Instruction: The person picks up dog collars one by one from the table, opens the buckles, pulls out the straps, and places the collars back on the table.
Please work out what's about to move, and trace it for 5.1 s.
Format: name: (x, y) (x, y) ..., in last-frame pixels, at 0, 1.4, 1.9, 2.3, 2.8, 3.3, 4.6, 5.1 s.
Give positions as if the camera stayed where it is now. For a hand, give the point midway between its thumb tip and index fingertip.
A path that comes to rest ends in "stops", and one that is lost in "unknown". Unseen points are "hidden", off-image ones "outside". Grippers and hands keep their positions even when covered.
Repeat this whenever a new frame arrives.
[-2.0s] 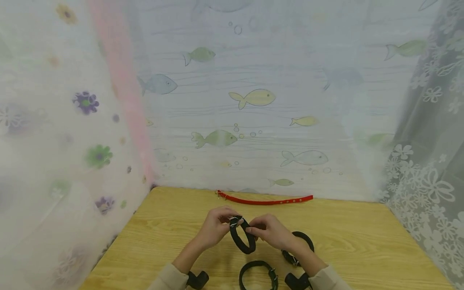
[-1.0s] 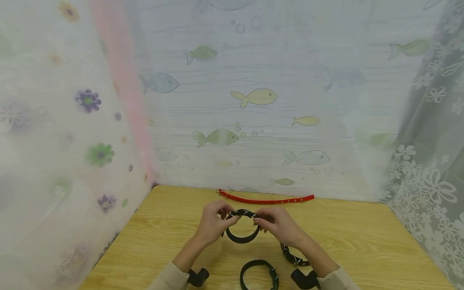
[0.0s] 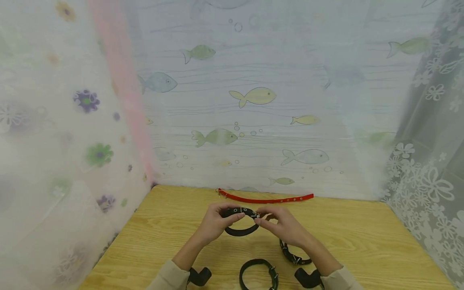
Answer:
black dog collar with silver buckle: (241, 222) (242, 225) (239, 218) (239, 218) (237, 213) (237, 213) (238, 205) (239, 205)
left hand: (242, 213) (246, 213) (244, 207) (244, 208) (240, 203) stops
right hand: (252, 217) (253, 213) (249, 206) (251, 204) (251, 199) (252, 200) (254, 190) (246, 194)

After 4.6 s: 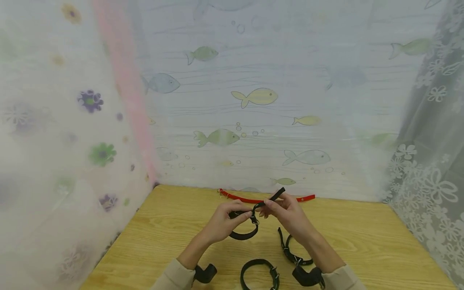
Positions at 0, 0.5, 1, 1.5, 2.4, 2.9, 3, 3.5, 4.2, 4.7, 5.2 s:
left hand: (251, 214) (251, 215) (250, 216) (252, 219) (252, 215) (255, 222) (253, 219) (243, 211) (244, 211) (240, 209) (239, 206)
right hand: (264, 202) (255, 207) (255, 209) (256, 210) (257, 208) (253, 207) (254, 204) (251, 217) (252, 217) (256, 217) (258, 216)

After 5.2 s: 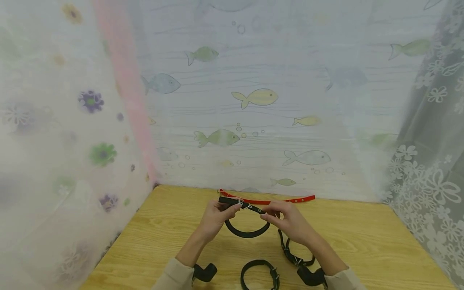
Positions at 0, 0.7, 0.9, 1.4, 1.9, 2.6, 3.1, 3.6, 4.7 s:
black dog collar with silver buckle: (246, 220) (247, 223) (251, 227) (247, 226) (247, 231) (250, 230) (253, 225) (260, 212) (265, 209)
left hand: (239, 206) (240, 206) (244, 210) (236, 204) (233, 206) (220, 204) (210, 204) (207, 205) (213, 202)
right hand: (258, 216) (258, 217) (254, 217) (259, 216) (267, 215) (287, 210) (300, 207) (309, 205) (312, 203)

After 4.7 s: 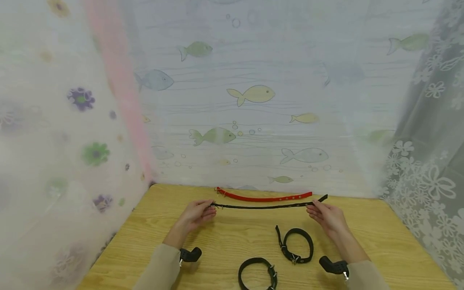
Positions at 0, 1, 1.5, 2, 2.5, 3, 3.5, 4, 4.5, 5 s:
black dog collar with silver buckle: (297, 246) (297, 246) (297, 246) (297, 246) (297, 246) (297, 246) (294, 244) (289, 238) (278, 228) (264, 226)
left hand: (210, 201) (215, 196) (214, 195) (210, 199) (226, 211) (249, 224) (277, 237) (280, 239) (273, 224) (265, 221)
right hand: (310, 201) (300, 202) (300, 203) (309, 210) (306, 224) (302, 239) (297, 259) (299, 246) (289, 230) (274, 222)

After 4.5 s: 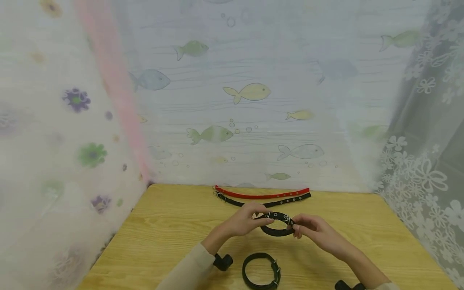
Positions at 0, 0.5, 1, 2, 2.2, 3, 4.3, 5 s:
black dog collar with silver buckle: (278, 224) (264, 222) (258, 218) (253, 217) (251, 216) (249, 216) (251, 212) (254, 213)
left hand: (272, 220) (265, 218) (260, 210) (256, 206) (254, 204) (252, 206) (246, 203) (258, 211)
right hand: (288, 226) (273, 219) (269, 215) (266, 207) (266, 205) (265, 203) (265, 202) (261, 204)

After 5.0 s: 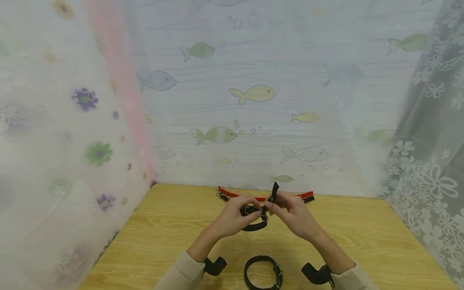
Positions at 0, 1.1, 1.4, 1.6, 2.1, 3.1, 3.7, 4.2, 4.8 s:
black dog collar with silver buckle: (257, 215) (255, 218) (255, 219) (254, 220) (245, 213) (252, 219) (253, 220) (254, 223) (259, 231)
left hand: (261, 213) (257, 217) (264, 216) (263, 214) (248, 204) (248, 204) (245, 203) (247, 204) (251, 209)
right hand: (264, 206) (264, 204) (258, 205) (257, 204) (256, 213) (266, 220) (266, 215) (263, 214) (267, 219)

